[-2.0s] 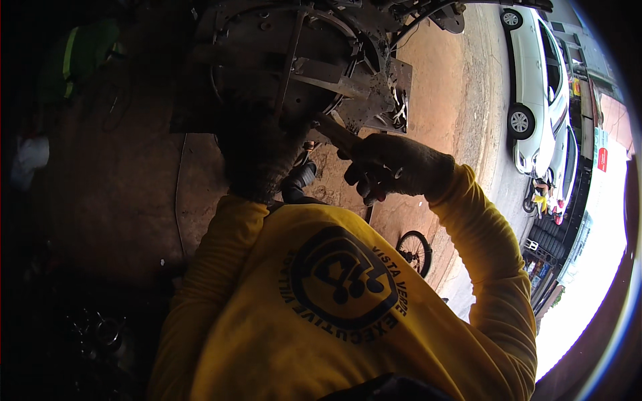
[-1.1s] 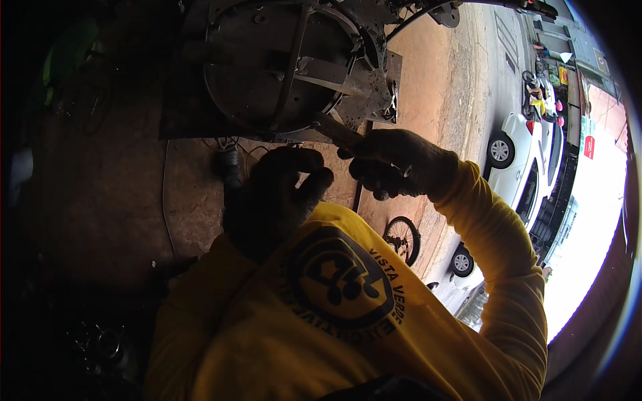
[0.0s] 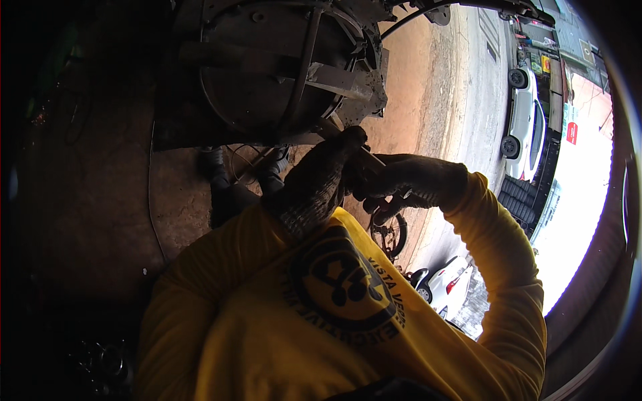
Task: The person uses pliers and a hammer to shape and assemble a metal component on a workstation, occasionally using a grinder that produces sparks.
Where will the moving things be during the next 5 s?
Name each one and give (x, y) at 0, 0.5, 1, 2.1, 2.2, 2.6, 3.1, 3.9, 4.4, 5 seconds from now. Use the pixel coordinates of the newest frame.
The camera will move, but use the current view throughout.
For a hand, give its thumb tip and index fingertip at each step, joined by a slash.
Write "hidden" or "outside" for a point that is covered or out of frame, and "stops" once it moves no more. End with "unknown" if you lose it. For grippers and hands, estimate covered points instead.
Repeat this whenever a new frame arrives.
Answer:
locking pliers with red-tipped lever: (361, 155) (362, 150) (342, 145) (361, 148) (365, 152) (374, 157) (372, 157) (357, 149) (357, 148) (361, 162)
left hand: (350, 135)/(365, 147) (353, 132)/(367, 148) (351, 132)/(365, 149) (351, 132)/(364, 148) (350, 132)/(362, 147) (360, 131)/(365, 147) (355, 136)/(372, 146) (354, 135)/(362, 156) (355, 134)/(365, 153) (278, 144)/(267, 108)
right hand: (366, 180)/(353, 184) (367, 178)/(360, 182) (365, 193)/(361, 189) (400, 197)/(387, 188) (400, 198)/(393, 190) (415, 183)/(407, 156) (385, 173)/(360, 159) (370, 190)/(352, 181) (367, 192)/(352, 181) (394, 185)/(388, 176)

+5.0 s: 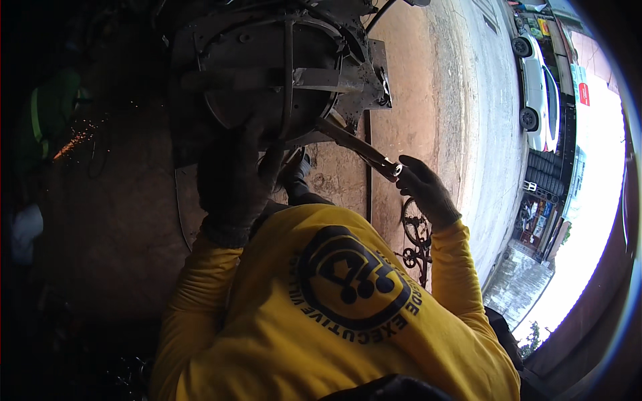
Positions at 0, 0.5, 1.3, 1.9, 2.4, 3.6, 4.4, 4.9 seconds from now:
yellow and silver locking pliers: (384, 88) (384, 88) (384, 88) (384, 88) (384, 88) (386, 181) (323, 212) (305, 182)
left hand: (282, 146)/(265, 116) (291, 137)/(275, 125) (288, 140)/(267, 117) (282, 144)/(262, 133) (279, 147)/(263, 136) (189, 134)/(183, 121) (180, 57)/(171, 39) (204, 64)/(203, 38)
right hand: (403, 168)/(399, 161) (360, 218)/(355, 222) (345, 195)/(339, 199) (367, 139)/(364, 144) (377, 101)/(378, 99) (382, 188)/(379, 193) (324, 232)/(322, 232) (280, 221)/(282, 212)

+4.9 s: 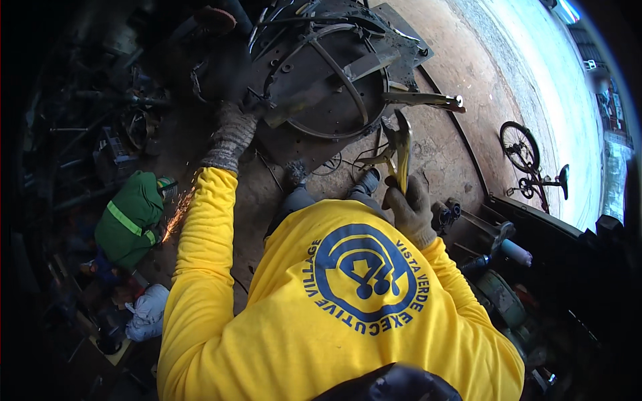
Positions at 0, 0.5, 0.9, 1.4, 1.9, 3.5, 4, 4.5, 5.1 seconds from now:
yellow and silver locking pliers: (399, 150) (368, 136) (331, 138) (327, 128) (385, 181) (345, 167) (346, 169) (348, 161) (357, 163)
left hand: (265, 104)/(248, 87) (275, 107)/(260, 96) (279, 105)/(265, 88) (277, 106)/(263, 88) (275, 99)/(251, 75) (357, 159)/(377, 174) (361, 156)/(375, 169) (364, 169)/(370, 176) (372, 183)/(379, 181)
right hand: (394, 190)/(393, 183) (347, 156)/(359, 146) (336, 150)/(343, 139) (324, 145)/(338, 136) (365, 194)/(375, 186) (359, 182)/(350, 182) (360, 179)/(349, 185) (348, 194)/(355, 198) (377, 193)/(395, 199)

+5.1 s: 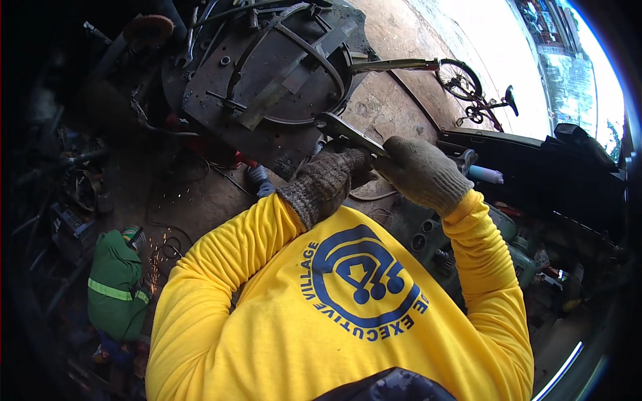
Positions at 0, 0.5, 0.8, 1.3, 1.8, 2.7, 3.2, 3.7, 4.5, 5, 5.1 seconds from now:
yellow and silver locking pliers: (351, 138) (364, 130) (358, 128) (349, 135) (347, 139) (352, 150) (343, 136) (368, 138) (350, 140) stops
left hand: (365, 153)/(370, 150) (355, 131)/(366, 125) (338, 122)/(345, 115) (330, 134)/(335, 117) (335, 145)/(332, 116) (350, 132)/(357, 140) (357, 151)/(360, 150) (353, 166)/(361, 165) (360, 144)/(370, 155) (356, 138)/(365, 149) (355, 135)/(363, 146)
right hand: (379, 160)/(392, 161) (402, 164)/(401, 150) (400, 162)/(413, 145) (387, 171)/(398, 162) (394, 178)/(386, 180) (384, 162)/(341, 159) (365, 162)/(345, 154) (417, 148)/(383, 146) (374, 167)/(360, 154) (371, 168)/(351, 165) (373, 161)/(351, 162)

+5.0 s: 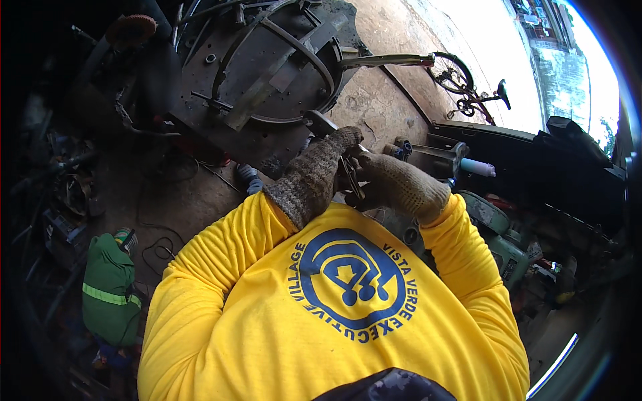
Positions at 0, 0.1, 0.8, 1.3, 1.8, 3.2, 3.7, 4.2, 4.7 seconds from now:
yellow and silver locking pliers: (341, 144) (341, 145) (335, 138) (335, 127) (344, 133) (339, 128) stops
left hand: (346, 136)/(355, 146) (345, 133)/(354, 143) (339, 123)/(358, 122) (348, 128)/(358, 124) (329, 122)/(353, 133) (236, 131)/(218, 106) (224, 135)/(189, 127) (218, 139)/(176, 136) (215, 155)/(182, 156)
right hand: (362, 167)/(341, 164) (364, 160)/(342, 161) (355, 138)/(337, 159) (351, 158)/(347, 167) (382, 91)/(363, 103) (364, 178)/(360, 184) (356, 160)/(354, 169) (353, 93)/(352, 101) (336, 107)/(337, 116)

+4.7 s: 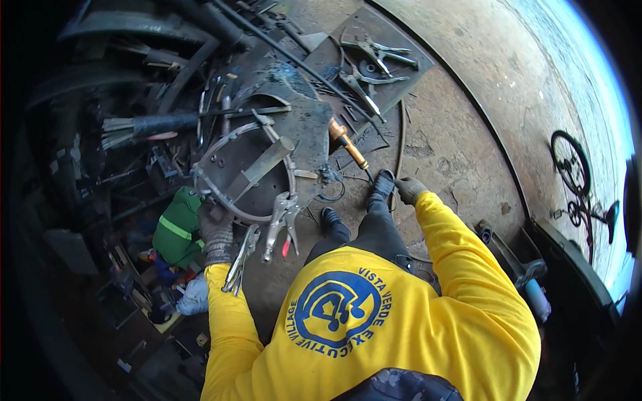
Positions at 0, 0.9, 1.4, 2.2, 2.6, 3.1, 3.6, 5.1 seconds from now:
left hand: (233, 211)/(214, 203) (245, 196)/(226, 190) (232, 211)/(213, 205) (282, 269)/(282, 265) (273, 289)/(273, 285) (207, 289)/(205, 285) (163, 241)/(164, 238) (175, 230)/(174, 224)
right hand: (394, 180)/(397, 187) (400, 178)/(402, 187) (397, 177)/(400, 185) (389, 182)/(394, 188) (385, 249)/(388, 245) (339, 241)/(341, 232) (264, 191)/(263, 183) (203, 250)/(214, 237)

